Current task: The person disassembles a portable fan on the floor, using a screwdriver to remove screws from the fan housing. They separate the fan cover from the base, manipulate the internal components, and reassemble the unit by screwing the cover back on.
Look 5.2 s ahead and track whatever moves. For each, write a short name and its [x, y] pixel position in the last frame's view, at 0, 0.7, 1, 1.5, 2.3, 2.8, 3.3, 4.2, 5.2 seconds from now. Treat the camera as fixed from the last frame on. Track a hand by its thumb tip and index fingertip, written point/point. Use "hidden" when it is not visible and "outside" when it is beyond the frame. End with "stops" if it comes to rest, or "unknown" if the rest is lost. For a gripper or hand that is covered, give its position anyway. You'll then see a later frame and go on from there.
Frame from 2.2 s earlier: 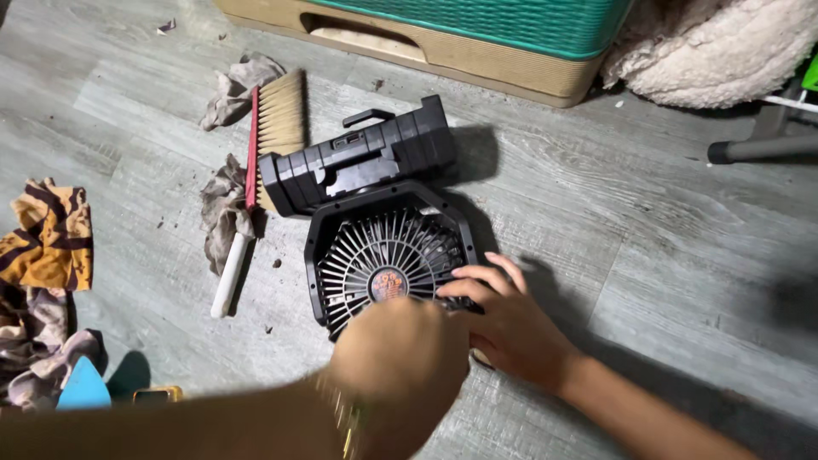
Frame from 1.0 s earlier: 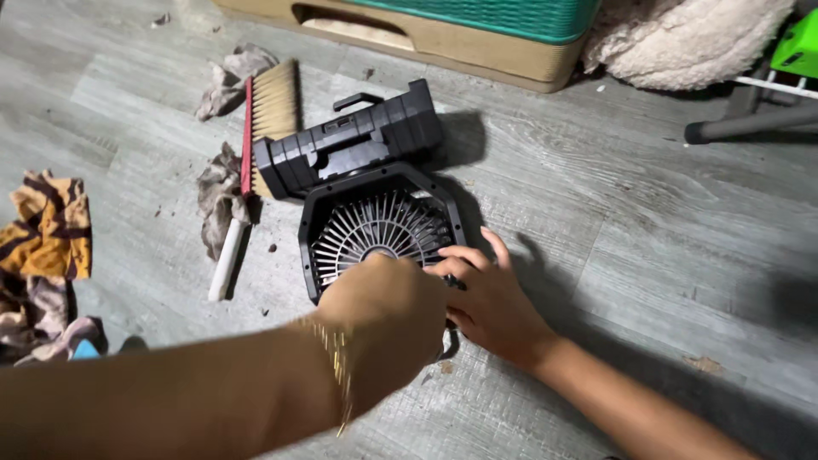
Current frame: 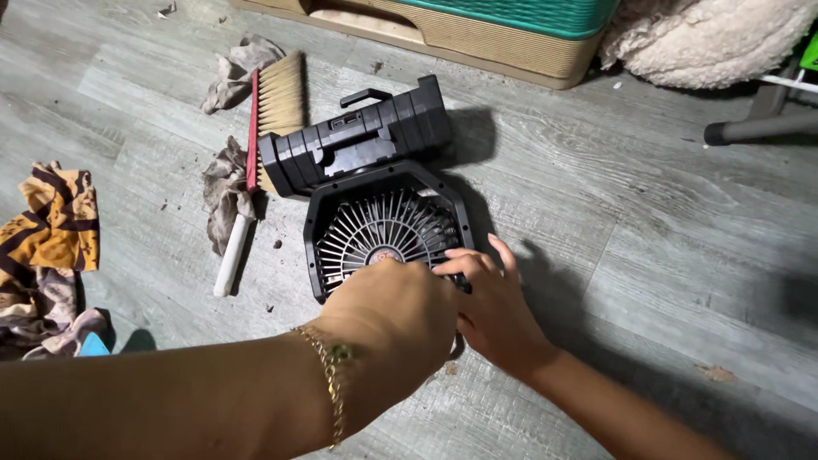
black-handled screwdriver: [460, 282] hidden hidden hidden [245, 356] [242, 371] [301, 345] [379, 314] hidden
left hand: [427, 342]/[411, 335] [485, 314]/[490, 282] [444, 314]/[428, 297] [435, 340]/[427, 333] [232, 384]/[246, 348] [231, 391]/[231, 367] [277, 359]/[286, 353] [326, 366]/[331, 323] [328, 375]/[318, 373]
right hand: [444, 312]/[436, 298] [454, 293]/[442, 271] [448, 304]/[440, 276] [446, 305]/[443, 279] [405, 324]/[386, 289] [387, 328]/[356, 275] [385, 328]/[354, 273] [379, 326]/[350, 272] [376, 332]/[349, 275]

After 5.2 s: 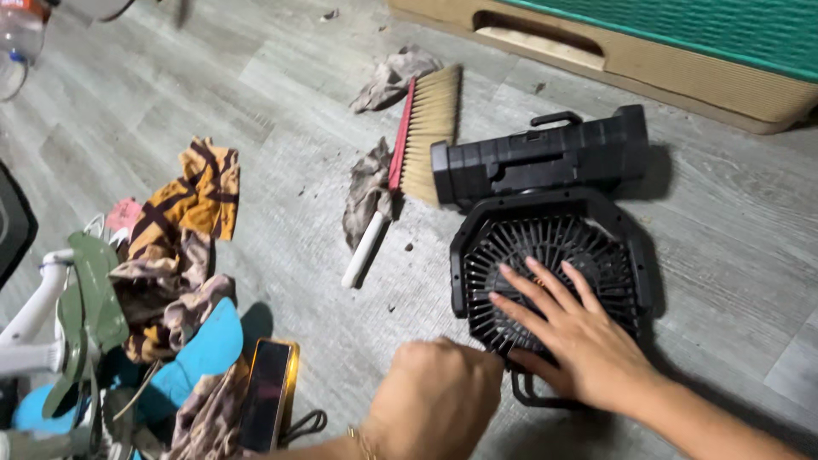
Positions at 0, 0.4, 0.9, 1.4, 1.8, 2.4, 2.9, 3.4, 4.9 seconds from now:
left hand: [470, 393]/[459, 387] [449, 388]/[438, 393] [477, 386]/[459, 388] [490, 375]/[479, 372] [493, 381]/[482, 369] [524, 386]/[502, 363] [479, 387]/[460, 382] [494, 402]/[487, 361] [447, 384]/[407, 352]
right hand: [513, 359]/[496, 295] [515, 361]/[492, 294] [523, 363]/[498, 293] [526, 365]/[499, 295] [523, 360]/[496, 291] [526, 364]/[511, 302] [519, 361]/[496, 291] [526, 364]/[495, 292] [466, 352]/[461, 352]

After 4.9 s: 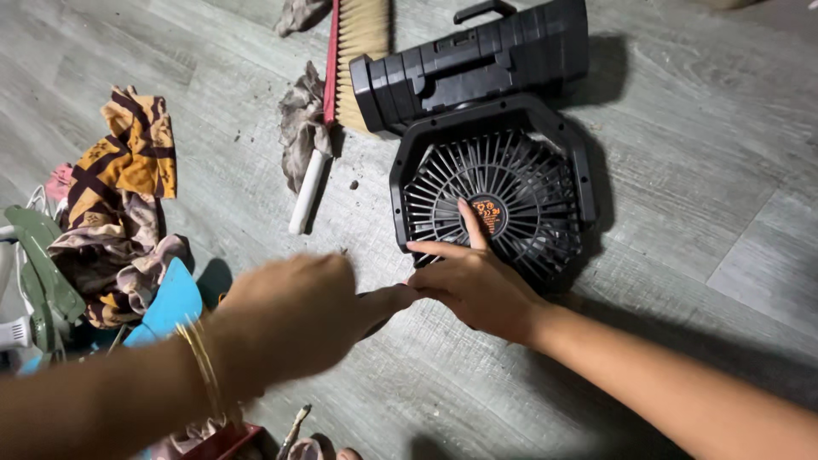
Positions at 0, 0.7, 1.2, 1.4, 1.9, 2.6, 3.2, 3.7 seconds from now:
black-handled screwdriver: [378, 323] [397, 311] [397, 307] [397, 305] [398, 300] [369, 282] [387, 309] [401, 298]
left hand: [389, 331]/[346, 304] [376, 354]/[372, 294] [383, 316]/[376, 310] [386, 332]/[379, 322] [397, 345]/[370, 312] [397, 305]/[355, 340] [401, 338]/[357, 328] [365, 328]/[368, 303]

